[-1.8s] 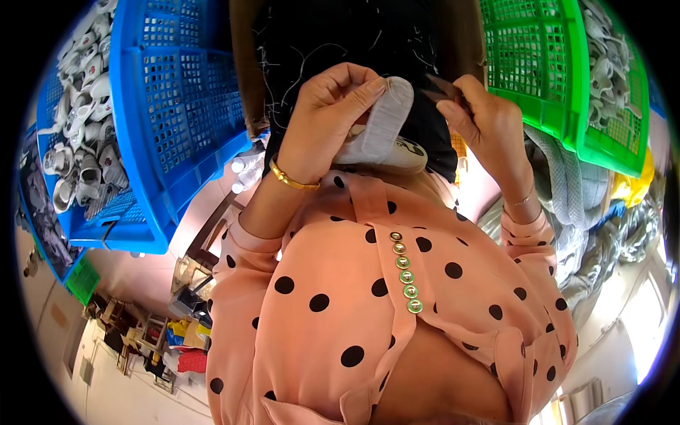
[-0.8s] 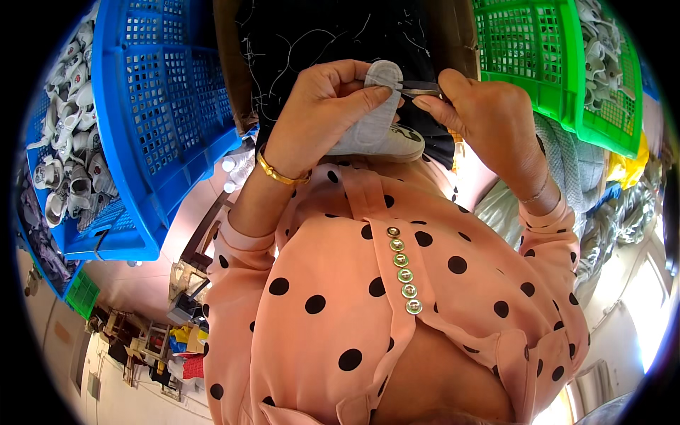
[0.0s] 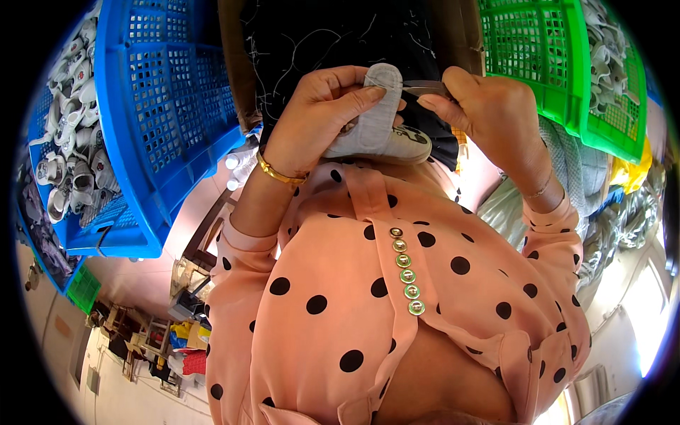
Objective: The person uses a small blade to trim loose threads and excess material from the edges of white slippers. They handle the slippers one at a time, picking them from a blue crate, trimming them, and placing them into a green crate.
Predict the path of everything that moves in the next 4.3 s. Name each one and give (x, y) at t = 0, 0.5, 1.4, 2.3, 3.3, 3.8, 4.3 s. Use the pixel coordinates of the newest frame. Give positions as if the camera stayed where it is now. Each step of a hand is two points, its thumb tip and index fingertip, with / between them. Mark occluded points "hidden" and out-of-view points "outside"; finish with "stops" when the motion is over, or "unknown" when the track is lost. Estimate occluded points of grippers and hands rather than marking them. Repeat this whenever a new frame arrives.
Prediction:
small white slipper with strap: (377, 135) (378, 137) (379, 138) (375, 129) (379, 112) (360, 105) (354, 128)
small metal thread snips: (430, 88) (422, 95) (415, 66) (429, 37) (437, 31) (446, 73) (389, 77)
left hand: (382, 90)/(393, 83) (386, 92)/(395, 87) (386, 97)/(391, 79) (339, 89)/(316, 57) (355, 62)/(363, 67) (323, 69)/(331, 72) (340, 125)/(342, 114)
right hand: (424, 102)/(466, 100) (417, 108)/(464, 107) (394, 81)/(413, 84) (403, 51)/(417, 72) (404, 43)/(402, 60) (416, 98)/(444, 57) (369, 95)/(386, 63)

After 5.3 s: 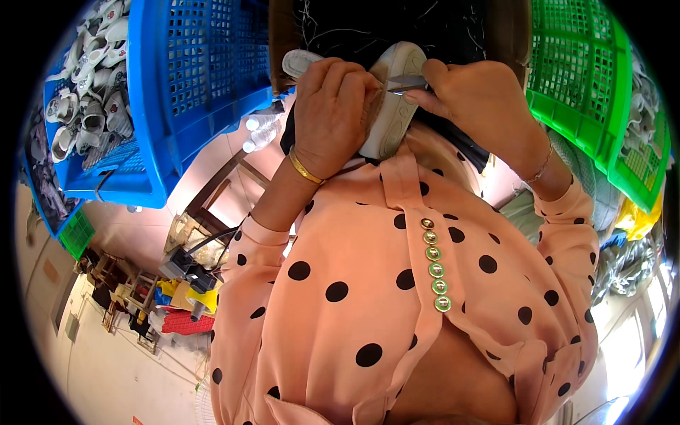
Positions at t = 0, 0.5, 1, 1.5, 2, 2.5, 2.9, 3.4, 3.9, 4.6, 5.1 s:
small white slipper with strap: (387, 106) (384, 105) (382, 109) (383, 112) (389, 106) (387, 111) (387, 110) (389, 106) (384, 106) (402, 32) (449, 108)
small metal thread snips: (412, 83) (403, 79) (409, 75) (405, 81) (407, 81) (401, 85) (403, 84) (400, 82) (411, 68) (488, 43) (509, 46)
left hand: (370, 88)/(370, 81) (370, 89)/(374, 78) (381, 97)/(376, 83) (382, 98)/(375, 83) (378, 89)/(379, 81) (373, 90)/(374, 82) (373, 89)/(375, 81) (368, 80)/(367, 75) (364, 114)/(347, 105) (436, 72)/(428, 59) (440, 103)/(436, 47)
right hand: (413, 98)/(447, 82) (404, 92)/(439, 74) (414, 85)/(440, 74) (410, 88)/(436, 79) (417, 91)/(444, 81) (407, 95)/(439, 81) (404, 96)/(441, 81) (403, 88)/(436, 76) (403, 76)/(403, 45) (454, 50)/(450, 14) (472, 73)/(451, 49)

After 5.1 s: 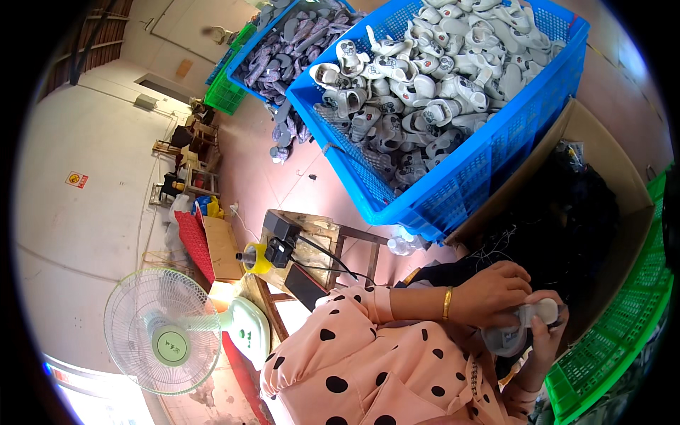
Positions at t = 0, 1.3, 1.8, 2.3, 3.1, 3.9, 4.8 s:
small white slipper with strap: (512, 327) (478, 326) (477, 326) (477, 325) (486, 326) (488, 323) (491, 321)
small metal thread snips: (557, 318) (520, 323) (507, 316) (507, 315) (543, 298) stops
left hand: (511, 323)/(531, 299) (491, 309)/(492, 309) (489, 309)/(491, 309) (490, 309)/(493, 310) (502, 312)/(503, 302) (510, 263)/(511, 259) (519, 273)/(522, 274)
right hand: (533, 319)/(536, 304) (504, 327)/(525, 324) (498, 321)/(519, 329) (499, 320)/(519, 328) (529, 296)/(520, 296) (530, 299)/(517, 305) (535, 297)/(519, 302)

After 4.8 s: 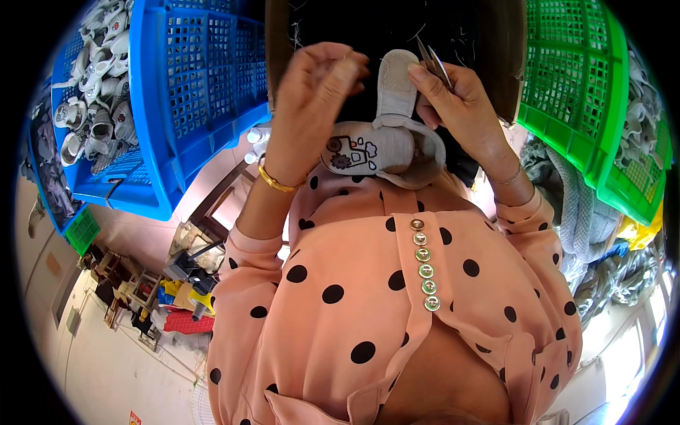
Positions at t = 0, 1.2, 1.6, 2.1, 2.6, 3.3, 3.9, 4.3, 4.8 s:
small white slipper with strap: (385, 149) (388, 152) (405, 135) (402, 121) (398, 136) (398, 135) (394, 133) (410, 132) (400, 129)
small metal thread snips: (436, 66) (426, 90) (432, 87) (439, 85) (447, 82) (445, 72) (448, 59) (447, 54) (446, 48)
left hand: (351, 64)/(361, 60) (385, 96)/(390, 88) (410, 97)/(396, 79) (385, 73)/(376, 52) (400, 81)/(397, 71) (395, 76)/(396, 59) (382, 57)/(381, 47) (397, 85)/(385, 88) (380, 61)/(378, 59)
right hand: (412, 70)/(400, 92) (417, 101)/(449, 96) (425, 67)/(424, 71) (432, 59)/(421, 60) (415, 78)/(424, 81) (418, 69)/(419, 78) (425, 63)/(420, 80) (422, 69)/(422, 76) (425, 50)/(424, 65)

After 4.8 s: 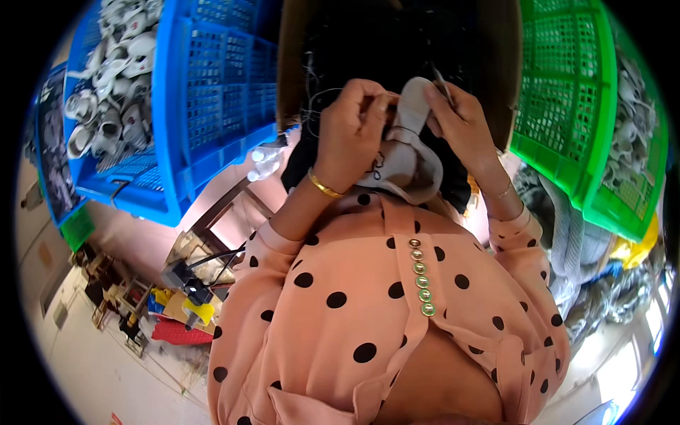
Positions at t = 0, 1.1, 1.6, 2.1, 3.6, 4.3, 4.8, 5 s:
small white slipper with strap: (397, 161) (391, 165) (391, 168) (389, 168) (385, 178) stops
small metal thread snips: (444, 88) (428, 92) (433, 95) (435, 105) (420, 121) stops
left hand: (384, 98)/(383, 96) (376, 112)/(378, 108) (395, 124)/(394, 103) (391, 110)/(396, 113) (386, 137)/(396, 129) (380, 130)/(390, 122) stops
right hand: (425, 90)/(424, 103) (411, 98)/(424, 96) (407, 97)/(406, 111) (410, 108)/(417, 109) (405, 138)/(441, 124) (412, 137)/(455, 130) stops

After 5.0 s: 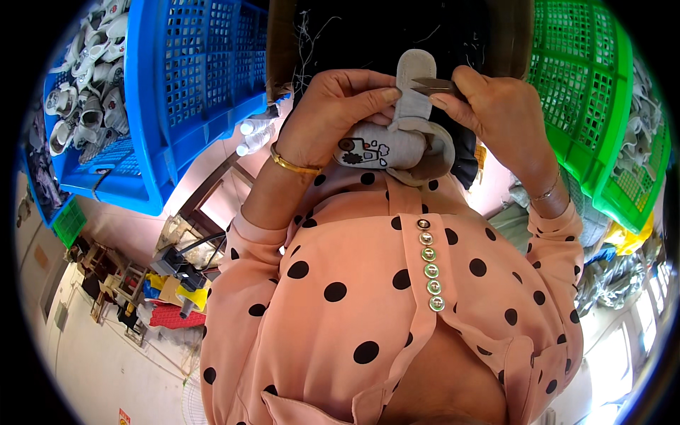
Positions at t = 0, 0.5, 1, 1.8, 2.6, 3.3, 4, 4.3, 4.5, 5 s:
small white slipper with strap: (396, 147) (398, 149) (397, 149) (399, 150) (404, 138) (406, 135) (404, 138) (403, 138) (403, 139) (404, 145)
small metal thread snips: (438, 86) (433, 90) (432, 89) (432, 93) (457, 62) (464, 67) (451, 75) (450, 76) (445, 75) (437, 72)
left hand: (391, 94)/(399, 83) (397, 97)/(403, 87) (397, 96)/(403, 88) (398, 97)/(405, 92) (396, 71)/(400, 57) (414, 83)/(419, 72) (417, 90)/(420, 78) (416, 91)/(420, 77) (412, 89)/(416, 78) (421, 102)/(427, 95)
right hand: (432, 104)/(472, 98) (431, 106)/(469, 101) (429, 103)/(467, 100) (425, 108)/(462, 102) (433, 71)/(427, 84) (441, 68)/(436, 82) (441, 88)/(483, 85) (438, 89)/(483, 90) (429, 88)/(477, 93) (419, 86)/(463, 87)

